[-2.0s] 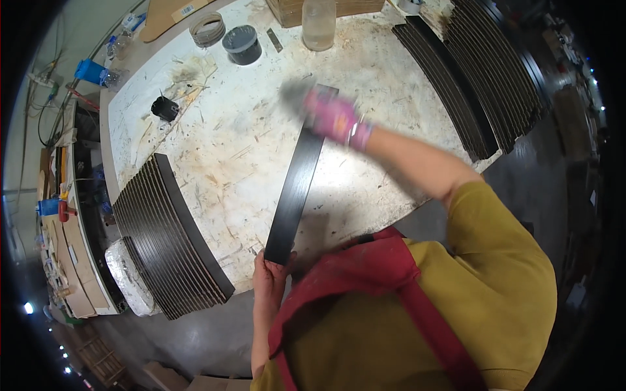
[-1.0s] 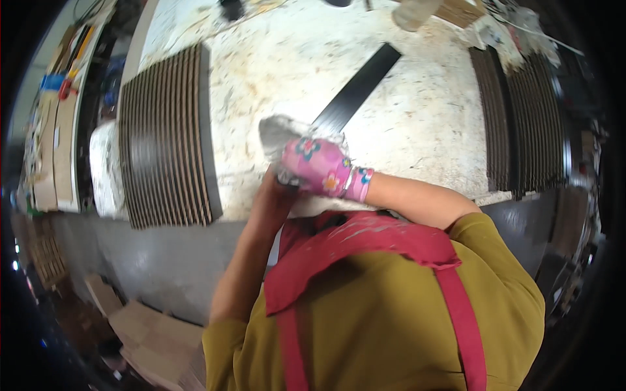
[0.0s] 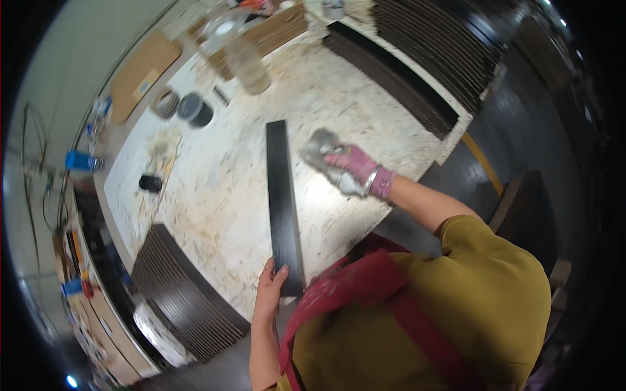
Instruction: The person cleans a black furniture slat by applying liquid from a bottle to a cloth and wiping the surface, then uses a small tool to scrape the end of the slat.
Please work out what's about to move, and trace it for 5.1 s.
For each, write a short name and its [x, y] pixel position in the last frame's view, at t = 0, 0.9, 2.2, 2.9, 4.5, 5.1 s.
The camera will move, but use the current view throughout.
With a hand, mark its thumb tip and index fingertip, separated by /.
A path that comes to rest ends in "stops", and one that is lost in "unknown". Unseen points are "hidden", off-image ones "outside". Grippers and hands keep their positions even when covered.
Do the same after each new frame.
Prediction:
grey stained cloth: [328, 159] [376, 203] [361, 123] [291, 108] [234, 211] [246, 244]
black curved slat: [283, 205] [367, 87] stops
black curved slat: [199, 282] [199, 282] [269, 178] [269, 185] [265, 177] [261, 193]
left hand: [286, 266]/[283, 254] [369, 127]/[360, 129] [247, 225]/[232, 214] [259, 250]/[221, 239] [236, 255]/[252, 246] [240, 267]/[257, 256]
right hand: [327, 158]/[326, 148] [388, 223]/[378, 204] [357, 118]/[354, 101] [290, 119]/[287, 117] [269, 196]/[256, 186] [267, 230]/[253, 228]

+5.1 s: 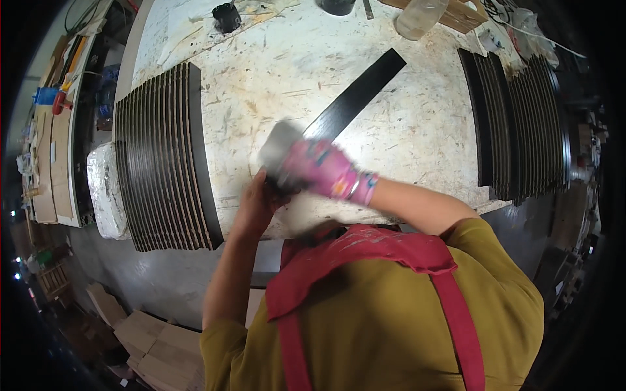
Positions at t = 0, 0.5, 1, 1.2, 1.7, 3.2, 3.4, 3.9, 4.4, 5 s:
grey stained cloth: [282, 150] [373, 88] [353, 88] [353, 87] [354, 87] [414, 60] [406, 77] [290, 144] [409, 48] [429, 62]
black curved slat: [339, 114] [330, 123] [328, 126] [326, 126] [328, 127] [340, 120] [333, 121] [333, 115] [323, 122] [316, 135]
left hand: [260, 168]/[285, 169] [280, 176]/[285, 167] [283, 163]/[278, 162] [291, 158]/[287, 160] [293, 158]/[288, 160] [297, 194]/[281, 171] [294, 193]/[278, 170] [282, 200]/[293, 205] [274, 199]/[287, 203] [271, 213]/[261, 183]
right hand: [314, 151]/[302, 139] [382, 100]/[384, 76] [359, 104]/[362, 81] [358, 105]/[362, 82] [358, 104]/[363, 81] [412, 59]/[411, 48] [411, 77]/[413, 59] [305, 153]/[295, 136] [411, 44]/[412, 38] [433, 62]/[435, 51]

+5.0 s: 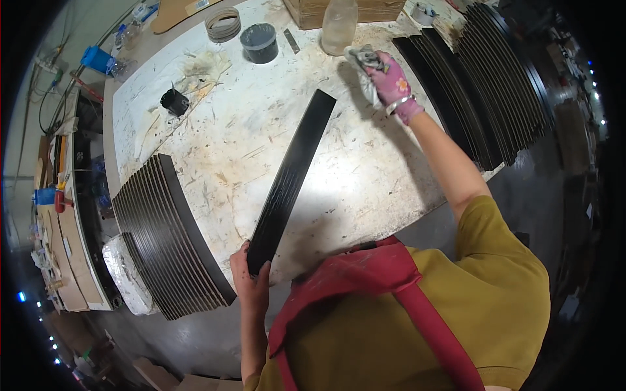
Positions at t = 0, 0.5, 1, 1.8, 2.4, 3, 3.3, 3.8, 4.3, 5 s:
grey stained cloth: [364, 70] [361, 77] [346, 91] [236, 247] [343, 204] [398, 169] [398, 145] [419, 110] [392, 118] [390, 93]
black curved slat: [291, 178] [313, 181] [280, 202] [258, 231] [424, 101] stops
clear bottle with white cap: [339, 23] [339, 23] [339, 23] [339, 23] [339, 23] [339, 23] [339, 23] [360, 15] [366, 60] [350, 55]
left hand: [266, 262]/[249, 240] [262, 254]/[256, 245] [263, 249]/[256, 242] [259, 247]/[250, 239] [329, 208]/[319, 187] [385, 138]/[384, 139] [377, 91]/[361, 81] [357, 37]/[347, 6] [350, 63]/[387, 58] [334, 69]/[357, 41]
right hand: [368, 69]/[366, 56] [359, 77]/[358, 74] [345, 91]/[341, 71] [262, 263]/[251, 258] [356, 180]/[334, 171] [416, 152]/[404, 139] [424, 138]/[396, 127] [445, 108]/[424, 91] [412, 111]/[398, 99] [413, 91]/[398, 78]

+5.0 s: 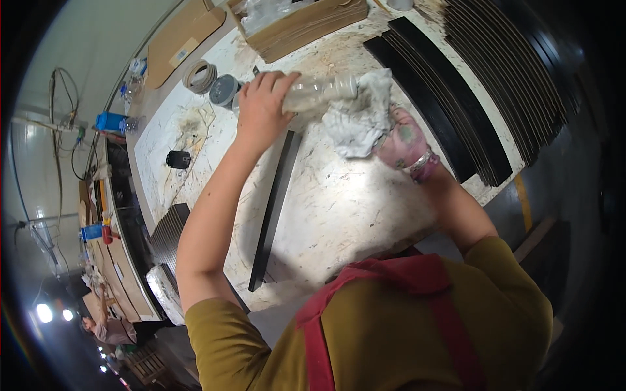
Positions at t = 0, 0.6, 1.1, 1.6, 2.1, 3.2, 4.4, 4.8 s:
grey stained cloth: [359, 115] [347, 108] [294, 121] [293, 120] [320, 99] [231, 226] [275, 145] [420, 188]
black curved slat: [275, 208] [275, 208] [274, 210] [274, 212] [277, 217] [288, 217] [290, 214] [290, 208]
clear bottle with white cap: [293, 96] [248, 83] stops
left hand: [288, 110]/[299, 76] [261, 96]/[239, 75] [285, 205]/[278, 184] [284, 204]/[278, 183] [293, 210]/[292, 194] [322, 206]/[321, 188] [328, 215]/[321, 206] [295, 200]/[292, 191]
right hand: [386, 105]/[364, 95] [362, 94]/[354, 88] [302, 123]/[297, 119] [302, 132]/[297, 123] [314, 97]/[314, 73] [240, 222]/[230, 215] [264, 132]/[262, 124] [433, 171]/[423, 158]

